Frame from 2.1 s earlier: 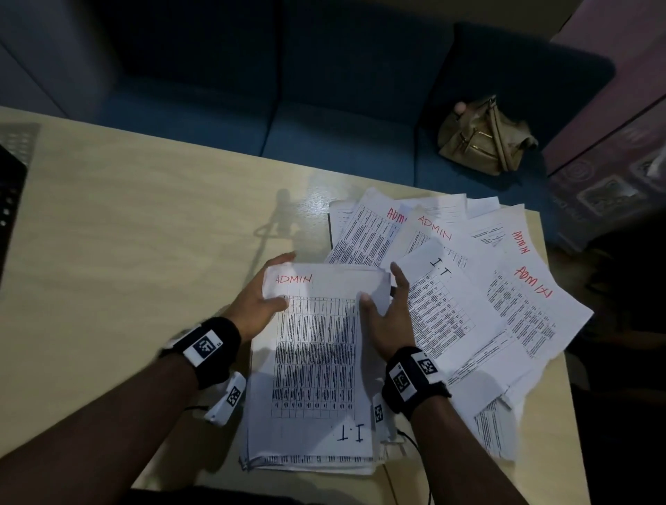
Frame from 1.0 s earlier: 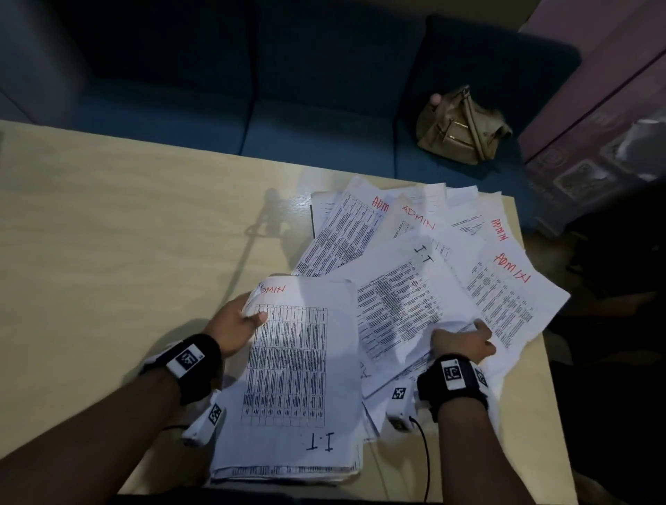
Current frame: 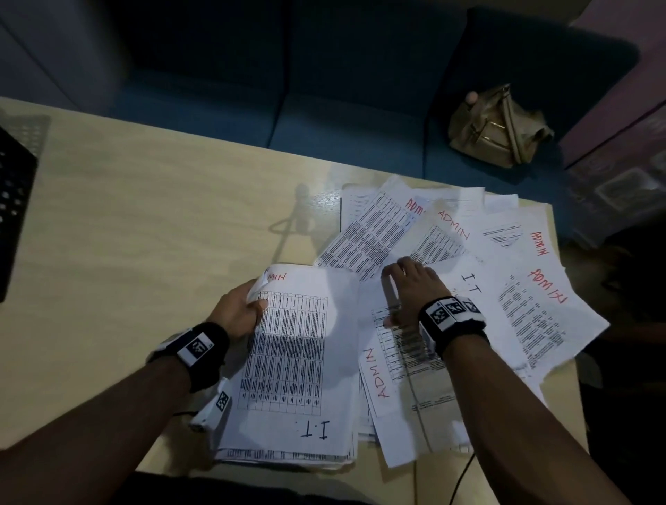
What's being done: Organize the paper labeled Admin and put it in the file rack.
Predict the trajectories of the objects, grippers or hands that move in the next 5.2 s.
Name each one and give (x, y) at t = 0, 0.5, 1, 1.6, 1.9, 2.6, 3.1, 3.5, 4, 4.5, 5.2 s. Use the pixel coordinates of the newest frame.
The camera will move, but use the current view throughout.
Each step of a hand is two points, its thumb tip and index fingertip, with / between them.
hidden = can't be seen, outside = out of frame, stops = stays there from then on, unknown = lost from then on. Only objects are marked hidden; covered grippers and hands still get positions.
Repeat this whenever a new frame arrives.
thick stack of printed papers: (293, 364) (291, 363) (291, 364) (290, 366) (289, 366) (295, 380) (301, 371) (302, 384) (285, 361) (267, 346) (267, 346)
sheets marked ADMIN and I.T: (427, 335) (425, 356) (457, 336) (438, 394) (429, 377) (308, 340) (301, 353) (299, 377) (283, 355) (263, 343) (260, 343)
sheets marked ADMIN and I.T: (432, 245) (432, 245) (432, 245) (432, 245) (432, 245) (432, 245) (432, 245) (432, 245) (437, 276) (398, 253) (410, 190)
sheets marked red ADMIN and black Admin: (373, 231) (373, 231) (373, 231) (373, 231) (373, 231) (373, 231) (373, 231) (373, 231) (373, 231) (340, 233) (318, 218)
left hand: (262, 303)/(266, 281) (264, 299)/(267, 279) (264, 299)/(266, 277) (259, 304)/(270, 290) (258, 304)/(263, 287) (264, 271)/(264, 276) (265, 304)/(285, 260) (271, 308)/(288, 273) (256, 294)/(260, 281) (230, 284)/(242, 267) (232, 283)/(236, 271)
right hand: (385, 323)/(386, 270) (414, 298)/(408, 293) (520, 276)/(514, 280) (404, 358)/(392, 317) (423, 323)/(426, 319) (358, 309)/(364, 308) (336, 302)/(355, 296) (336, 291)/(342, 280) (453, 306)/(503, 308) (420, 280)/(450, 286) (448, 222)/(473, 220)

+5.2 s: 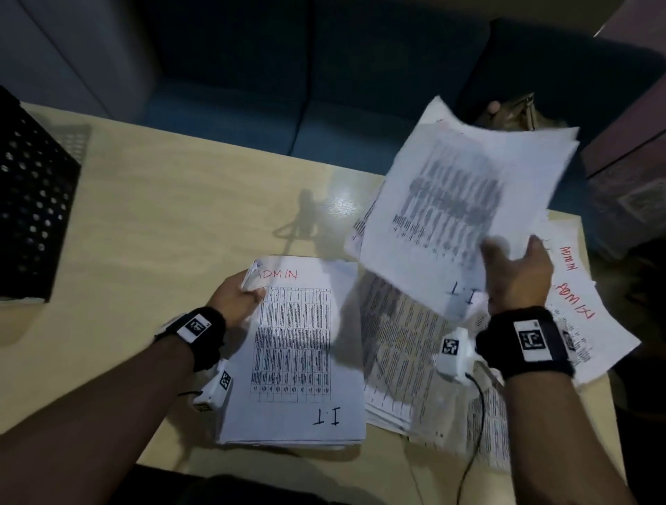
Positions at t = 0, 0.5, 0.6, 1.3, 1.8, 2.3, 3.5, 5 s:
thick stack of printed papers: (297, 352) (307, 371) (307, 371) (297, 385) (304, 383) (303, 367) (333, 370) (335, 380)
sheets marked ADMIN and I.T: (453, 203) (314, 332) (315, 331) (293, 379) (305, 382) (305, 369) hidden hidden
sheets marked red ADMIN and black Admin: (361, 229) (422, 325) (422, 325) (422, 325) (412, 346) (462, 269) (337, 361) (339, 366)
sheets with scrawled red ADMIN heading: (583, 328) (583, 328) (583, 328) (583, 328) (583, 328) (583, 328) (583, 328) (528, 330)
left hand: (264, 288)/(266, 277) (288, 277)/(282, 269) (281, 286)/(275, 267) (282, 308)/(283, 283) (280, 316)/(280, 296) (273, 303)/(279, 288) (313, 274)/(310, 263) (304, 296)/(307, 275)
right hand: (484, 234)/(507, 232) (350, 342)/(371, 319) (353, 329)/(378, 305) (332, 298)/(346, 282) (442, 325)/(493, 319) (508, 266)/(518, 267) (370, 338)/(389, 312) (507, 335)/(528, 332)

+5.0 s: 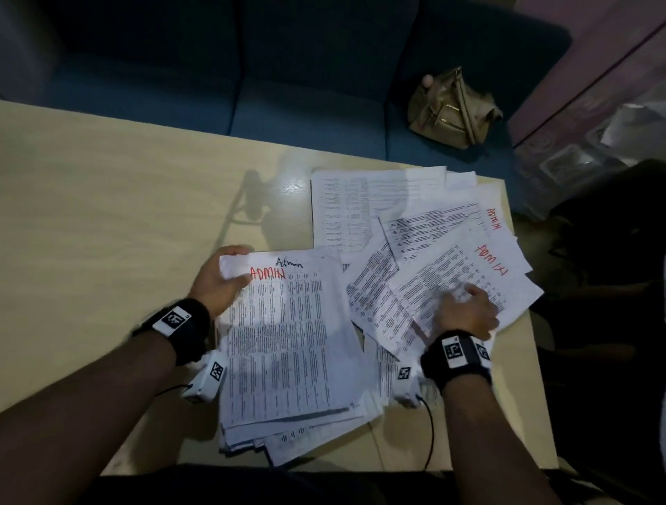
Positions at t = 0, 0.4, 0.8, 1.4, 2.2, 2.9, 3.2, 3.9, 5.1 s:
thick stack of printed papers: (289, 356) (302, 350) (296, 340) (290, 316) (278, 317) (282, 329) (283, 323) (288, 323) (285, 317)
sheets marked red ADMIN and black Admin: (283, 338) (297, 334) (290, 323) (283, 299) (267, 297) hidden hidden hidden hidden
sheets with scrawled red ADMIN heading: (458, 283) (465, 295) (476, 300) (449, 243) (362, 262) (285, 314) (282, 312) (291, 307) (290, 297)
left hand: (250, 278)/(251, 257) (279, 266)/(267, 249) (261, 282)/(261, 276) (260, 264)/(251, 252) (253, 235)/(246, 237) (258, 274)/(244, 221) (239, 266)/(244, 227) (248, 264)/(240, 227) (220, 253)/(216, 224)
right hand: (446, 293)/(463, 287) (477, 330)/(499, 332) (516, 335)/(519, 329) (466, 266)/(490, 288) (399, 269)/(410, 261) (338, 294)/(349, 275) (342, 344)/(354, 315) (387, 328)/(391, 320) (356, 299)/(350, 277)

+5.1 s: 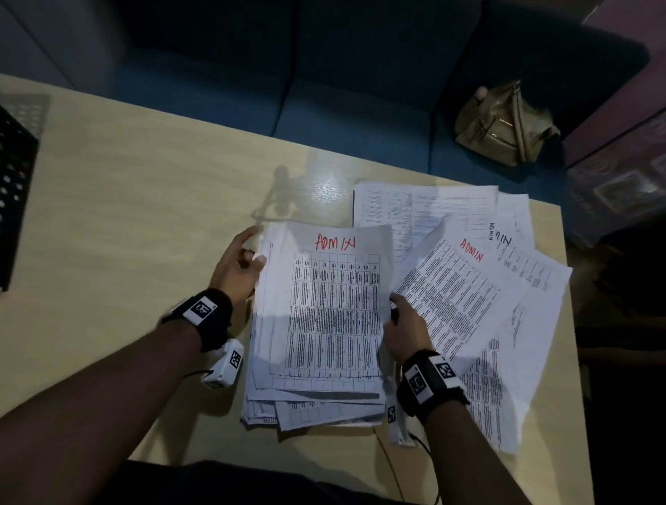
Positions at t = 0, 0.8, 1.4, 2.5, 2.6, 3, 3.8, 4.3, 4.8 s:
thick stack of printed papers: (317, 328) (315, 339) (320, 340) (307, 322) (308, 321) (307, 321) (302, 341) (307, 326) (301, 321)
sheets with scrawled red ADMIN heading: (328, 310) (325, 338) (328, 342) (309, 319) (310, 318) (311, 321) hidden hidden hidden
sheets with small red ADMIN heading: (453, 292) (453, 292) (453, 292) (489, 326) (492, 329) (464, 332) (344, 293) (310, 324) (299, 324)
faint sheets with black ADMIN heading: (416, 213) (416, 213) (416, 213) (416, 213) (416, 213) (416, 213) (416, 213) (416, 213) (422, 226)
left hand: (260, 256)/(260, 228) (273, 252)/(263, 261) (298, 258)/(282, 230) (275, 264)/(271, 251) (277, 263)/(271, 253) (285, 266)/(272, 256) (275, 237)/(267, 232) (292, 270)/(271, 245) (275, 273)/(264, 245)
right hand: (391, 318)/(387, 293) (298, 253)/(295, 221) (375, 283)/(399, 265) unknown

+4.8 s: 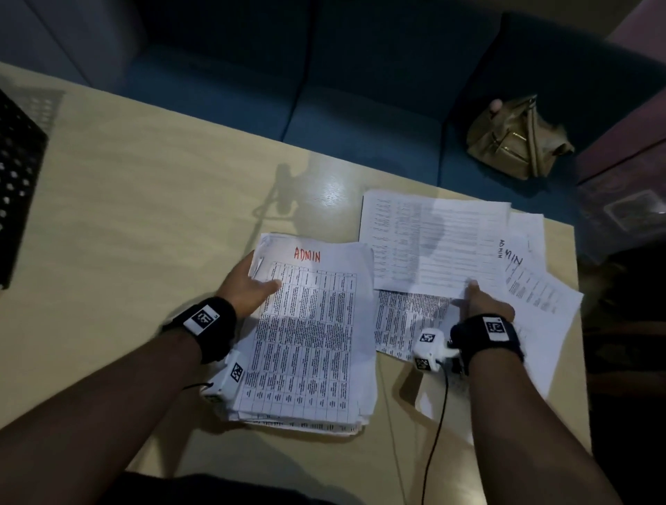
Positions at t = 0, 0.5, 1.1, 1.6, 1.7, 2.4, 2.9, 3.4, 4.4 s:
thick stack of printed papers: (304, 333) (306, 332) (306, 333) (305, 332) (306, 332) (307, 336) (309, 338) (306, 342) (322, 345)
faint sheets with black ADMIN heading: (435, 245) (512, 318) (479, 377) (489, 375) (498, 373) (525, 284) (315, 341) (309, 344) (332, 352)
sheets with red and black ADMIN headings: (406, 321) (406, 321) (406, 321) (406, 321) (406, 321) (406, 321) (406, 321) (431, 295) (505, 328)
left hand: (280, 282)/(270, 252) (283, 282)/(275, 256) (285, 288)/(267, 253) (286, 284)/(268, 251) (285, 285)/(268, 252) (286, 264)/(261, 240) (271, 251)/(250, 226) (284, 273)/(269, 258) (302, 274)/(291, 263)
right hand: (469, 280)/(478, 300) (590, 333)/(590, 347) (519, 361)/(540, 368) (542, 366)/(554, 365) (555, 369)/(560, 369) (582, 277)/(574, 277) (358, 291)/(374, 289) (376, 276)/(385, 277) (542, 347)/(566, 350)

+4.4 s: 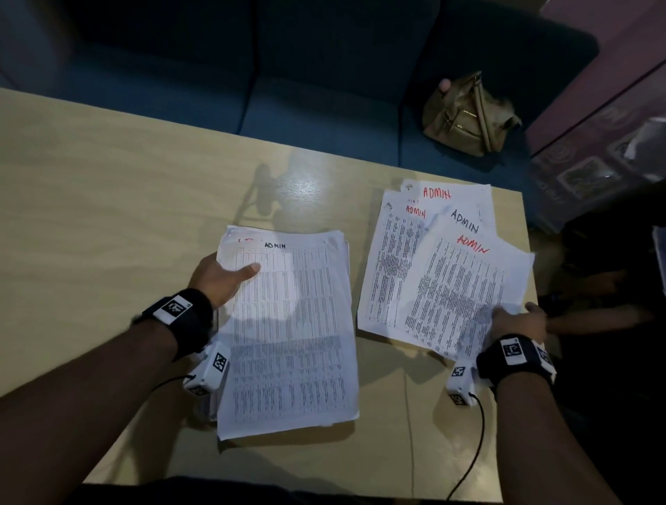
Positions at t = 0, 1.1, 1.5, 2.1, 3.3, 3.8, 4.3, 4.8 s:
sheets with red and black ADMIN headings: (458, 292) (290, 320) (297, 323) (305, 312) (294, 322) (296, 319) hidden hidden
printed sheets with red ADMIN heading: (390, 260) (390, 260) (390, 260) (390, 260) (409, 272) (440, 216) (267, 314) (267, 324)
left hand: (258, 262)/(248, 254) (262, 246)/(246, 225) (238, 232)/(246, 221) (234, 229)/(247, 224) (251, 262)/(247, 237) (249, 241)/(250, 241) (245, 233)/(244, 221) (253, 251)/(235, 221)
right hand: (498, 307)/(521, 308) (341, 280)/(363, 253) (370, 294)/(368, 270) (357, 266)/(358, 257) (439, 298)/(467, 292) (485, 246)/(481, 244) (338, 317)/(354, 304) (335, 323)/(353, 307)

